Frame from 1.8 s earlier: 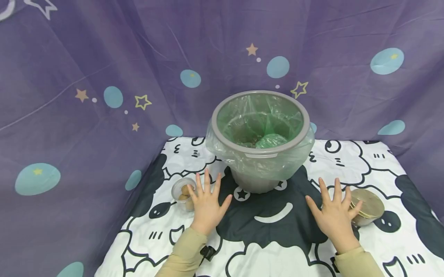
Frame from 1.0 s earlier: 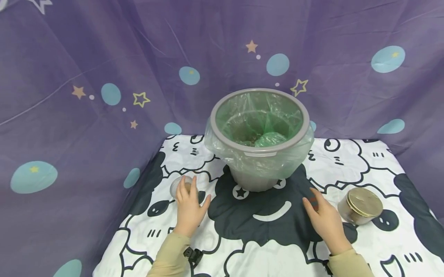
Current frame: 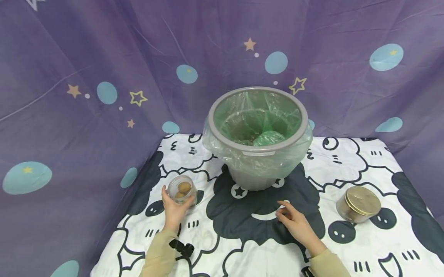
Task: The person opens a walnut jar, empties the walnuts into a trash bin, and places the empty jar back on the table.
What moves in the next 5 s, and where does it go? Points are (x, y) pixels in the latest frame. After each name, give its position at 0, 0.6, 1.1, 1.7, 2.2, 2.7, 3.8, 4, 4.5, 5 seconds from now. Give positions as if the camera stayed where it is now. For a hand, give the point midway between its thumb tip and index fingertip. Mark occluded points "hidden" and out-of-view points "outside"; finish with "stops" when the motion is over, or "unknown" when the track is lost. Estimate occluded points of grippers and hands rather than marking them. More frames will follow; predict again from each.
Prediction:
clear plastic jar: (182, 192) (182, 191) (187, 194) (198, 196) (210, 199) (221, 201) (231, 208) stops
clear plastic jar lid: (180, 187) (181, 187) (185, 189) (198, 193) (210, 196) (222, 197) (235, 205) stops
walnuts: (183, 189) (183, 189) (187, 191) (199, 195) (210, 197) (223, 200) (233, 206) stops
left hand: (173, 191) (177, 191) (182, 192) (194, 196) (205, 199) (217, 200) (228, 205) stops
right hand: (271, 207) (254, 209) (244, 207) (240, 202) (235, 199) (227, 200) (222, 205) stops

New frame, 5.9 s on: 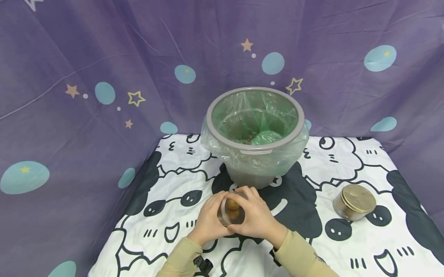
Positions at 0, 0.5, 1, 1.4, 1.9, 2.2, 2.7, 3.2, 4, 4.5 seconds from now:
walnuts: (232, 209) (235, 217) (235, 213) (235, 211) (235, 211) stops
left hand: (227, 209) (230, 215) (230, 213) (230, 211) (231, 211) (232, 211) (233, 213) stops
right hand: (221, 211) (222, 223) (224, 212) (226, 208) (227, 213) (228, 216) (228, 207) (229, 213) (231, 207) (233, 214)

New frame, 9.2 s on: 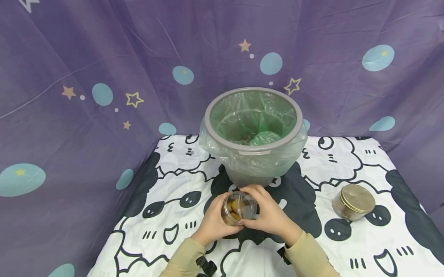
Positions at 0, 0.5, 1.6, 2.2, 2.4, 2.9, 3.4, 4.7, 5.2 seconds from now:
clear plastic jar lid: (248, 206) (254, 203) (285, 206) (291, 209) (292, 210) (294, 212) (295, 212) stops
walnuts: (235, 209) (235, 208) (230, 208) (230, 208) stops
left hand: (232, 210) (231, 209) (226, 209) (225, 209) stops
right hand: (235, 206) (245, 202) (280, 209) (285, 209) (286, 209) (288, 209) (290, 210) (297, 199) (306, 176)

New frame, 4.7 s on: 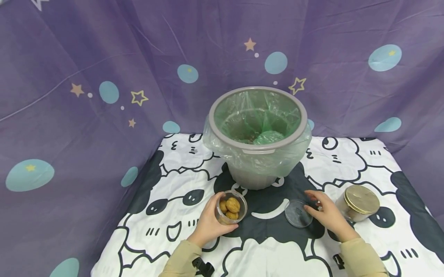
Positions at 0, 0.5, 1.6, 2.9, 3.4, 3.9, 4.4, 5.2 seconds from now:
clear plastic jar: (231, 208) (229, 207) (228, 206) (195, 173) (187, 153) (190, 127) (206, 116) (216, 110)
walnuts: (231, 208) (229, 207) (228, 205) (196, 173) (188, 153) (191, 128) (206, 125) (213, 118)
left hand: (227, 209) (225, 208) (224, 207) (191, 174) (182, 155) (186, 129) (201, 116) (210, 110)
right hand: (300, 199) (309, 177) (279, 147) stops

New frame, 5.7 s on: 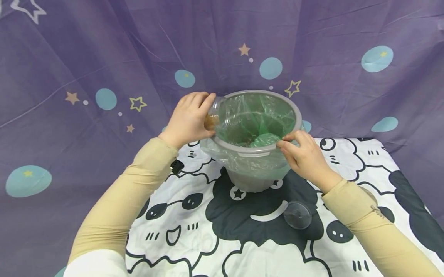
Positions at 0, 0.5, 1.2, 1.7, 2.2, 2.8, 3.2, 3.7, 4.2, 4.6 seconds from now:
walnuts: (212, 122) (211, 121) (216, 122) (217, 123) (217, 123) (240, 143) hidden hidden hidden hidden

